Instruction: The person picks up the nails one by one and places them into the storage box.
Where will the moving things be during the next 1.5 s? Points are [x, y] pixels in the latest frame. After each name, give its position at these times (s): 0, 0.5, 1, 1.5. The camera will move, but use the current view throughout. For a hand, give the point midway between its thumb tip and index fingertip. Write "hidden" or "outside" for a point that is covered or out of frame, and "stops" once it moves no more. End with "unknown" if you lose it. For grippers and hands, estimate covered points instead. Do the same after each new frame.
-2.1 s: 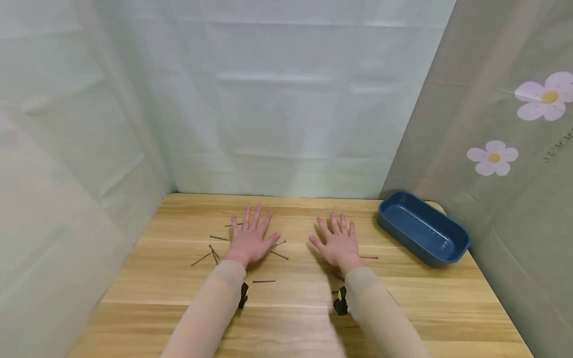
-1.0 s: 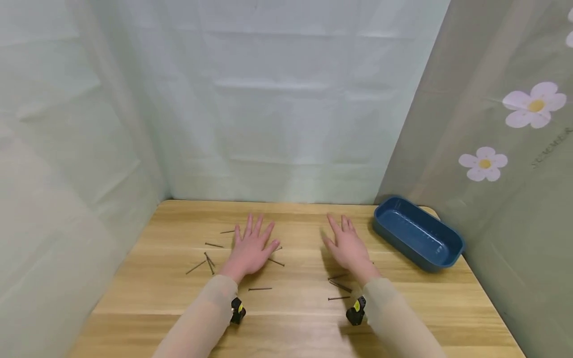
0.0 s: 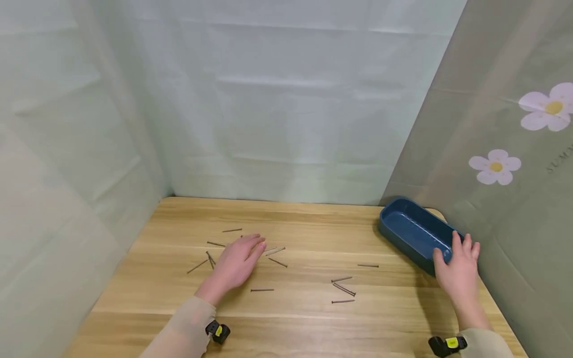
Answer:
left hand: [255, 242] [250, 245] [243, 245] [237, 247]
right hand: [439, 241] [457, 256] [458, 261] [456, 261]

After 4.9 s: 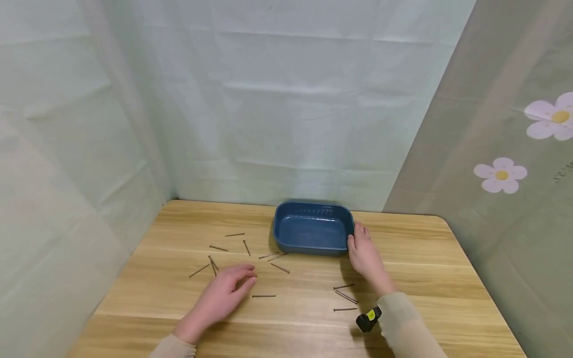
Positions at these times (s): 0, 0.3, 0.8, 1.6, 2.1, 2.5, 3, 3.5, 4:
dark metal nail: [264, 296] [264, 296] [264, 296] [267, 297] [268, 299] [268, 299] [268, 298] [271, 284] [276, 269]
left hand: [246, 279] [252, 287] [254, 293] [253, 300] [251, 301] [251, 301] [251, 301] [256, 288] [264, 275]

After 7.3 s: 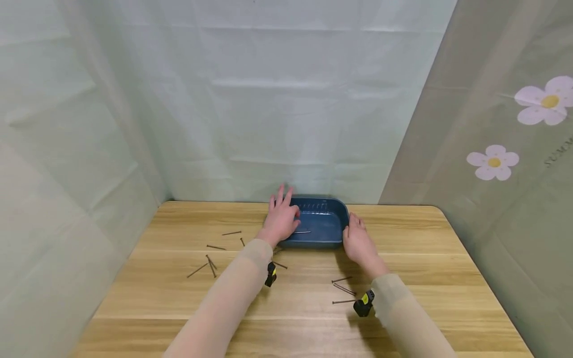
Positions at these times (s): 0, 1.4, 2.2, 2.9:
left hand: [289, 222] [256, 230] [264, 267] [269, 267]

